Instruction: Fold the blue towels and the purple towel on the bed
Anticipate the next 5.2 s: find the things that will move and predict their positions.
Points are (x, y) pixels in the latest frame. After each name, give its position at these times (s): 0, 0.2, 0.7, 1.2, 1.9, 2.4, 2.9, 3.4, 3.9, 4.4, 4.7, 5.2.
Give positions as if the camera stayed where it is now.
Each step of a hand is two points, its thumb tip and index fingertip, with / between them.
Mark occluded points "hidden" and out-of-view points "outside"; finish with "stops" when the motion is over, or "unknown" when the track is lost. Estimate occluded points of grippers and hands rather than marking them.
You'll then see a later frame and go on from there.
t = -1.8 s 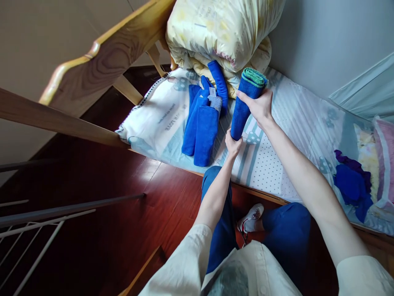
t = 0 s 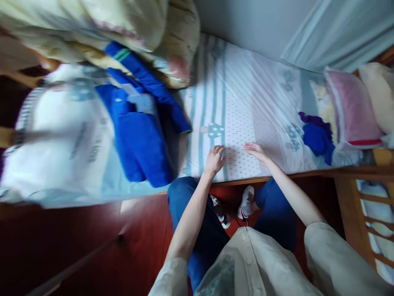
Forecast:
plain blue towel: (315, 138) (315, 138) (315, 138) (325, 143) (320, 193) (292, 238) (291, 241) (299, 242) (286, 244) (269, 247) (261, 256) (268, 226)
left hand: (224, 155)/(227, 149) (243, 171)/(242, 172) (241, 168)/(240, 170) (242, 168)/(241, 169) (276, 246)/(279, 241) (287, 256)/(303, 249) (275, 268)/(271, 253) (310, 271)/(309, 266) (240, 222)/(248, 209) (134, 293)/(142, 268) outside outside/(116, 276)
right hand: (244, 150)/(245, 145) (286, 160)/(288, 159) (316, 148)/(317, 151) (310, 160)/(309, 156) (318, 222)/(317, 225) (330, 284)/(329, 286) (333, 257)/(330, 261) (319, 269)/(317, 274) (346, 292)/outside (354, 266)/(349, 265) (336, 252)/(333, 253) (355, 205)/(344, 201)

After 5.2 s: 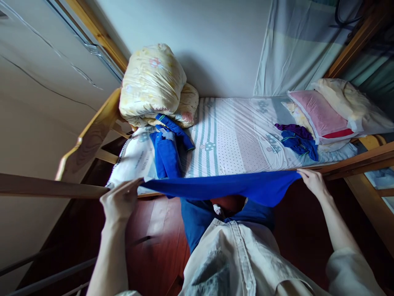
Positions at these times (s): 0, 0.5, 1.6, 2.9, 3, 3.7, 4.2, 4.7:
plain blue towel: (225, 186) (231, 162) (238, 136) (236, 161) (235, 161) (234, 165) stops
left hand: (139, 182)/(144, 181) (136, 174)/(144, 172) (181, 137)/(183, 136) (194, 174)/(196, 176) (202, 165)/(204, 165) (226, 162)/(224, 156) stops
right hand: (299, 171)/(295, 172) (310, 162)/(307, 163) (291, 139)/(287, 138) (276, 168)/(275, 168) (271, 163)/(270, 161) (226, 161)/(222, 156) (267, 157)/(266, 154) (266, 159)/(266, 153)

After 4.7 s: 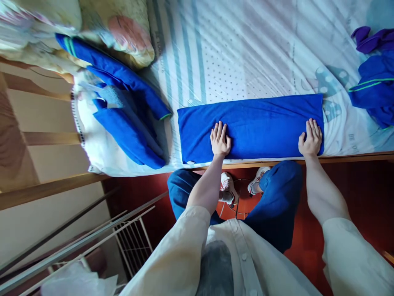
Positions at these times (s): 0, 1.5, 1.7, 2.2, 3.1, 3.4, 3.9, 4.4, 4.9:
left hand: (227, 136)/(225, 123) (197, 114)/(188, 107) (226, 135)/(225, 124) (228, 140)/(228, 127) (230, 140)/(230, 126) (230, 140)/(230, 126) (230, 140)/(230, 127) (238, 156)/(237, 143) unknown
right hand: (301, 133)/(305, 119) (301, 134)/(305, 120) (301, 134)/(305, 120) (304, 134)/(306, 120) (231, 127)/(229, 115) (276, 112)/(279, 100) (309, 102)/(316, 90) (324, 150)/(332, 142) (253, 173)/(253, 166)

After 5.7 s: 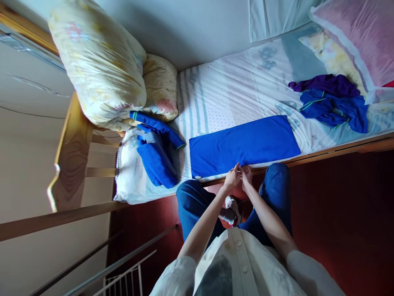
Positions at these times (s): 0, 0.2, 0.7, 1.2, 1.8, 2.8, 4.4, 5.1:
plain blue towel: (243, 146) (244, 145) (244, 146) (243, 145) (242, 151) (223, 145) (216, 120) (230, 145)
left hand: (238, 173)/(241, 163) (234, 160)/(239, 157) (235, 136)/(238, 134) (234, 128)/(235, 128) (232, 125)/(232, 122) unknown

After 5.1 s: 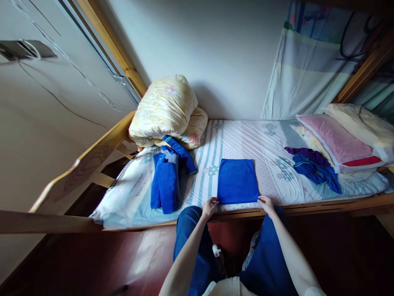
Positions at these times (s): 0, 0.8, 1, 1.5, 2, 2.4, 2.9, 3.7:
left hand: (218, 201)/(219, 200) (219, 207)/(217, 204) (221, 208)/(216, 207) (222, 181)/(218, 181) unknown
right hand: (257, 199)/(257, 198) (258, 204)/(258, 202) (258, 205)/(258, 203) (256, 203)/(258, 202) (255, 201)/(258, 202) (255, 203)/(258, 201) (260, 204)/(261, 203) (243, 191)/(242, 183)

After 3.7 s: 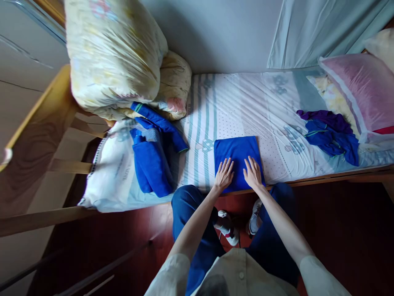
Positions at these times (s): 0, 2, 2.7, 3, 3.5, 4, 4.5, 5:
left hand: (232, 172)/(234, 162) (218, 186)/(219, 183) (218, 180)/(218, 179) (216, 180)/(216, 183) (215, 177)/(216, 183) (216, 179)/(216, 183) (216, 180)/(215, 178) (219, 189)/(222, 177)
right hand: (245, 169)/(244, 160) (259, 180)/(260, 175) (260, 175)/(260, 174) (260, 175)/(261, 176) (261, 174)/(261, 179) (261, 175)/(261, 177) (264, 175)/(263, 173) (257, 183)/(254, 175)

